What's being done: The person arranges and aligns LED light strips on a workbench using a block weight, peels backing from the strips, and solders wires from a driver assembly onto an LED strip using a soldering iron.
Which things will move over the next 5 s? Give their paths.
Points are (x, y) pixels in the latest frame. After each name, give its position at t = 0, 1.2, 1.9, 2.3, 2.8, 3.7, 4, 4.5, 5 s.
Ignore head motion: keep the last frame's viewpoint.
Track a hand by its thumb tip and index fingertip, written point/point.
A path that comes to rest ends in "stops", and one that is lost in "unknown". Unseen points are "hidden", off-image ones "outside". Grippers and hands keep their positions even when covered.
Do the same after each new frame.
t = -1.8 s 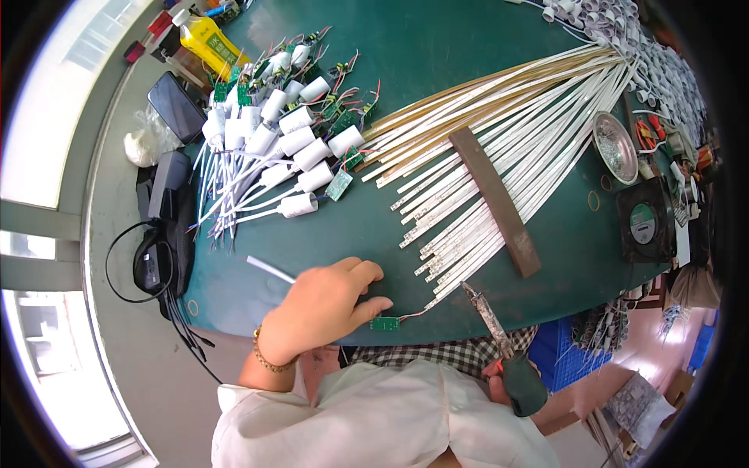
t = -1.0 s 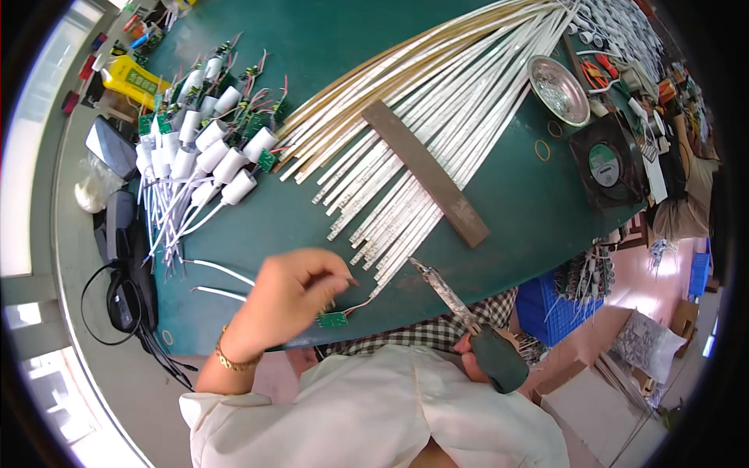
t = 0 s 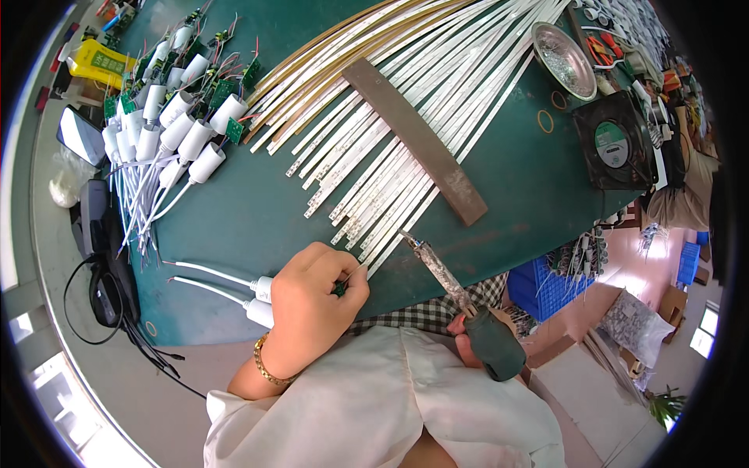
soldering iron with dark green handle: (473, 316) (462, 332) (478, 325) (479, 322) (480, 321) (478, 324) (466, 326) (482, 327) (483, 322)
right hand: (443, 338)/(451, 330) (451, 353)/(457, 339) (452, 351)/(466, 341) (451, 351)/(459, 340) (452, 350)/(458, 338) (453, 360)/(458, 333) (454, 360)/(462, 335) (467, 348)/(469, 344) (456, 354)/(465, 341)

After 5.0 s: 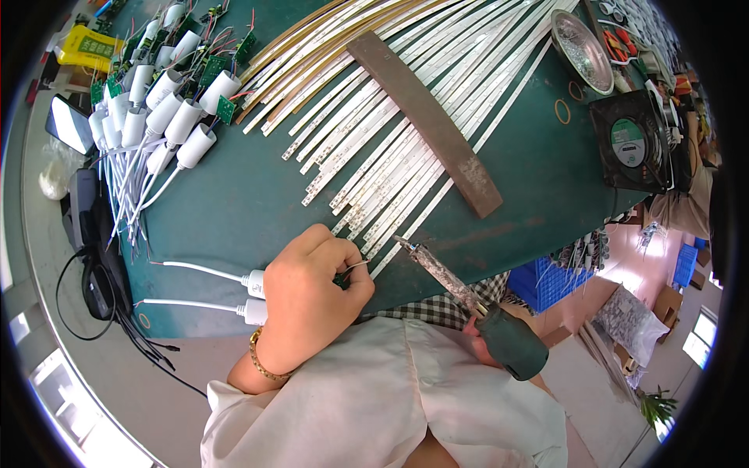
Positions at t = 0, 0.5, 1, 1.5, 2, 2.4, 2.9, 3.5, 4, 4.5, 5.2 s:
soldering iron with dark green handle: (486, 315) (485, 313) (476, 318) (468, 328) (480, 329) (494, 315) (496, 308) (485, 297) (477, 299) (470, 305) (466, 302)
white LED driver assembly with green board: (258, 283) (259, 283) (261, 283) (260, 284) (260, 283) (262, 284) (268, 284) (278, 292) (278, 292) (278, 292) hidden
white LED driver assembly with green board: (195, 145) (195, 145) (195, 145) (195, 145) (195, 145) (195, 145) (195, 145) (186, 146) (243, 260) stops
left hand: (349, 265)/(350, 263) (351, 267)/(347, 264) (353, 263)/(353, 264) (353, 269)/(353, 268) (351, 266)/(353, 267) (354, 268)/(356, 269) (357, 264)/(359, 265) (243, 103)/(237, 85) (326, 250)/(329, 242) (307, 264)/(315, 232) (338, 272)/(339, 263)
right hand: (457, 347)/(467, 334) (456, 342)/(466, 330) (454, 352)/(462, 334) (462, 346)/(469, 344) (463, 347)/(472, 337) (461, 346)/(464, 328) (469, 336)/(468, 324) (464, 327)/(461, 321) (452, 325)/(456, 312) (455, 320)/(455, 317) (441, 327)/(449, 318)

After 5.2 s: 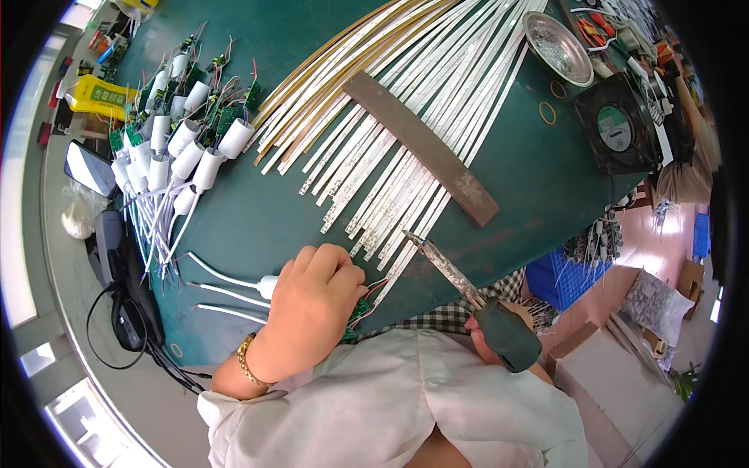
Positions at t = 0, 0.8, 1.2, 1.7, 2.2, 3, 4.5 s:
soldering iron with dark green handle: (483, 308) (473, 314) (476, 316) (489, 315) (472, 323) (496, 321) (493, 321)
left hand: (358, 291)/(358, 282) (331, 277)/(336, 268) (325, 267)/(326, 263) (361, 279)/(362, 277) (360, 277)/(361, 278) (364, 274)/(361, 277) (369, 274)/(370, 277)
right hand: (462, 335)/(469, 325) (467, 333)/(468, 322) (468, 333)/(468, 325) (463, 348)/(470, 332) (469, 350)/(477, 332) (472, 342)/(478, 338) (471, 351)/(482, 339)

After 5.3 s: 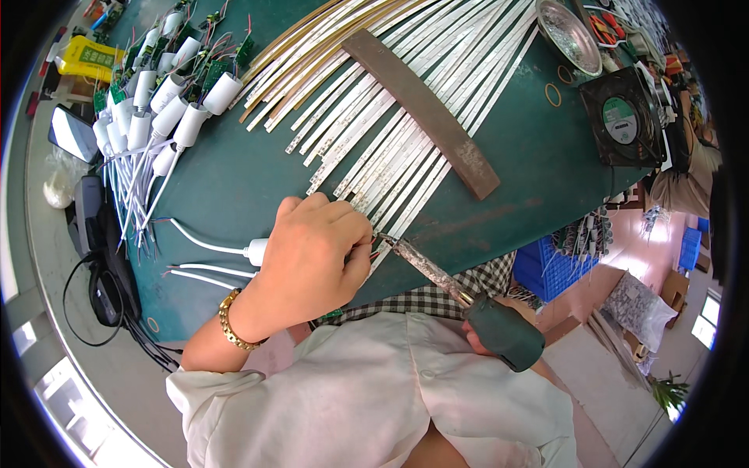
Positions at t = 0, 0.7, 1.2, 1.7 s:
soldering iron with dark green handle: (474, 307) (488, 306) (479, 305) (492, 307)

